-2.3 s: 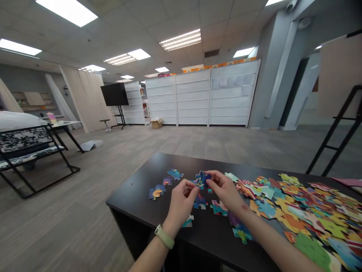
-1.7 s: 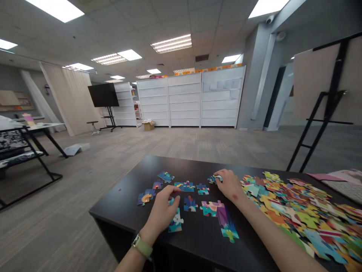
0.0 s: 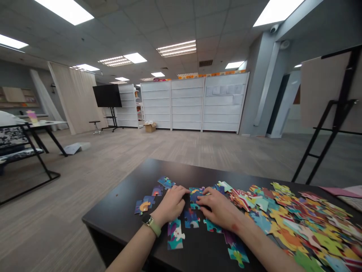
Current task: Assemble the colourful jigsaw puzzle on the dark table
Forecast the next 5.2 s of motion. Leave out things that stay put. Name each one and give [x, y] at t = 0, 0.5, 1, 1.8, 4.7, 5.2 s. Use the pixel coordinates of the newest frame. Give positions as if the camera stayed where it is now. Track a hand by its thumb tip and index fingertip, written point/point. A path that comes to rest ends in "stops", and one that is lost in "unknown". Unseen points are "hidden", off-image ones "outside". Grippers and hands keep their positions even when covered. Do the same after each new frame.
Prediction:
small blue and teal puzzle piece: [195, 204] [191, 197] stops
left hand: [181, 200]/[192, 195] [186, 198]/[193, 197] [176, 198]/[181, 198] [189, 223]/[189, 211] unknown
right hand: [202, 207]/[197, 209] [222, 190]/[209, 184] [212, 196]/[202, 193] [210, 196]/[201, 195] [200, 206]/[196, 202] [203, 207]/[198, 203]

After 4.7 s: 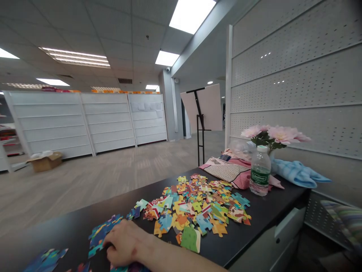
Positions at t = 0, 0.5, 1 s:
right hand: [107, 252]/[104, 248] [108, 251]/[103, 250] [193, 214]/[182, 213]

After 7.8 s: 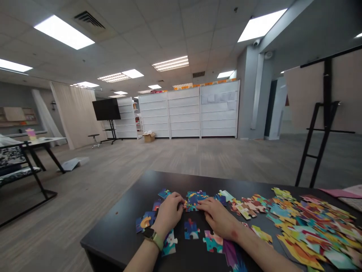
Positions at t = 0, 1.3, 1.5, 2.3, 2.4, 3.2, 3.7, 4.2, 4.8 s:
indigo puzzle piece with red patch: [191, 230] [191, 227] [186, 215] [188, 214] [187, 215] [190, 216] [181, 227] [181, 229] [190, 236]
blue puzzle piece with yellow and orange pattern: [185, 206] [180, 217] stops
left hand: [181, 206]/[187, 205] [189, 234]/[191, 223] [183, 220]/[187, 213] [184, 223]/[187, 215] [183, 222]/[186, 215] [186, 221]/[185, 219] [179, 226]/[179, 229] [179, 230]/[179, 231] [223, 268]/[227, 247]
right hand: [207, 213]/[194, 210] [207, 213]/[195, 210] [207, 213]/[195, 209] [207, 213]/[195, 211] [207, 213]/[196, 212] [221, 208]/[217, 210] [220, 260]/[216, 240] [218, 243]/[215, 232] [229, 256]/[222, 229]

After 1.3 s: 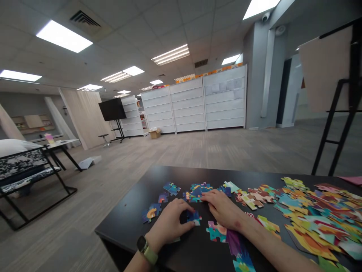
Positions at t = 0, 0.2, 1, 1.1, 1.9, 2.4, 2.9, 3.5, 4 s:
indigo puzzle piece with red patch: [193, 218] [188, 206] [189, 205] [189, 206] [190, 207] [180, 217] [180, 220] [185, 226] [185, 226]
pink, purple and teal puzzle section: [233, 241] [233, 241] [233, 241] [233, 241] [233, 241] [230, 241] [231, 236] [230, 234] [229, 229]
left hand: [193, 224]/[195, 214] [187, 211]/[191, 204] [188, 213]/[191, 206] [187, 213]/[190, 206] [190, 212]/[189, 209] [182, 216]/[183, 219] [183, 220]/[183, 221] [226, 255]/[231, 236] [236, 254]/[227, 235]
right hand: [211, 204]/[199, 201] [211, 204]/[199, 200] [211, 204]/[199, 202] [211, 204]/[200, 203] [224, 198]/[220, 201] [223, 248]/[220, 230] [221, 233]/[219, 222] [233, 245]/[226, 219] [235, 237]/[226, 219]

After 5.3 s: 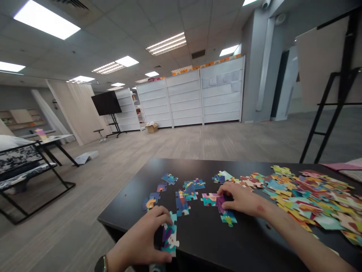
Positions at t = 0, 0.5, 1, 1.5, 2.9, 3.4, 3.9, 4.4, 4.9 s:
light teal puzzle piece with rabbit ear: [171, 222] [181, 230] [191, 238] [195, 229] [204, 231] [204, 231] [204, 231] [197, 220] [200, 220]
teal and purple puzzle piece with white rabbit: [170, 243] hidden hidden hidden hidden hidden hidden [203, 242] [216, 230]
left hand: [169, 264]/[174, 229] outside/[184, 239] [187, 259]/[195, 247] [195, 248]/[197, 237] unknown
right hand: [225, 206]/[220, 198] [225, 205]/[220, 198] [224, 205]/[220, 198] [224, 205]/[219, 197] [220, 204]/[220, 203] [216, 202]/[217, 199] [219, 201]/[216, 203] [208, 229]/[203, 227] [216, 244]/[203, 221]

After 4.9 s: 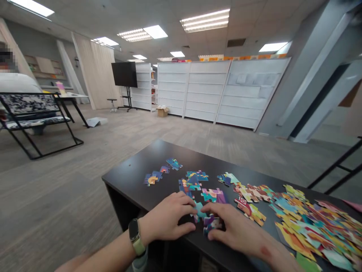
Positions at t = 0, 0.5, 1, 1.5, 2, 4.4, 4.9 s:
light teal puzzle piece with rabbit ear: [200, 210] [194, 215] [195, 211] [197, 208] [197, 211] hidden hidden
teal and purple puzzle piece with white rabbit: [213, 224] [208, 225] [207, 231] [201, 230] [204, 233] hidden hidden
left hand: [196, 231]/[200, 219] [186, 228]/[193, 222] [187, 227]/[197, 217] [187, 226]/[200, 215] [187, 199]/[197, 190] unknown
right hand: [210, 236]/[202, 212] [206, 228]/[201, 215] [215, 245]/[205, 228] [206, 245]/[202, 239] [211, 219]/[203, 208] [314, 231]/[311, 215] [356, 248]/[336, 225]

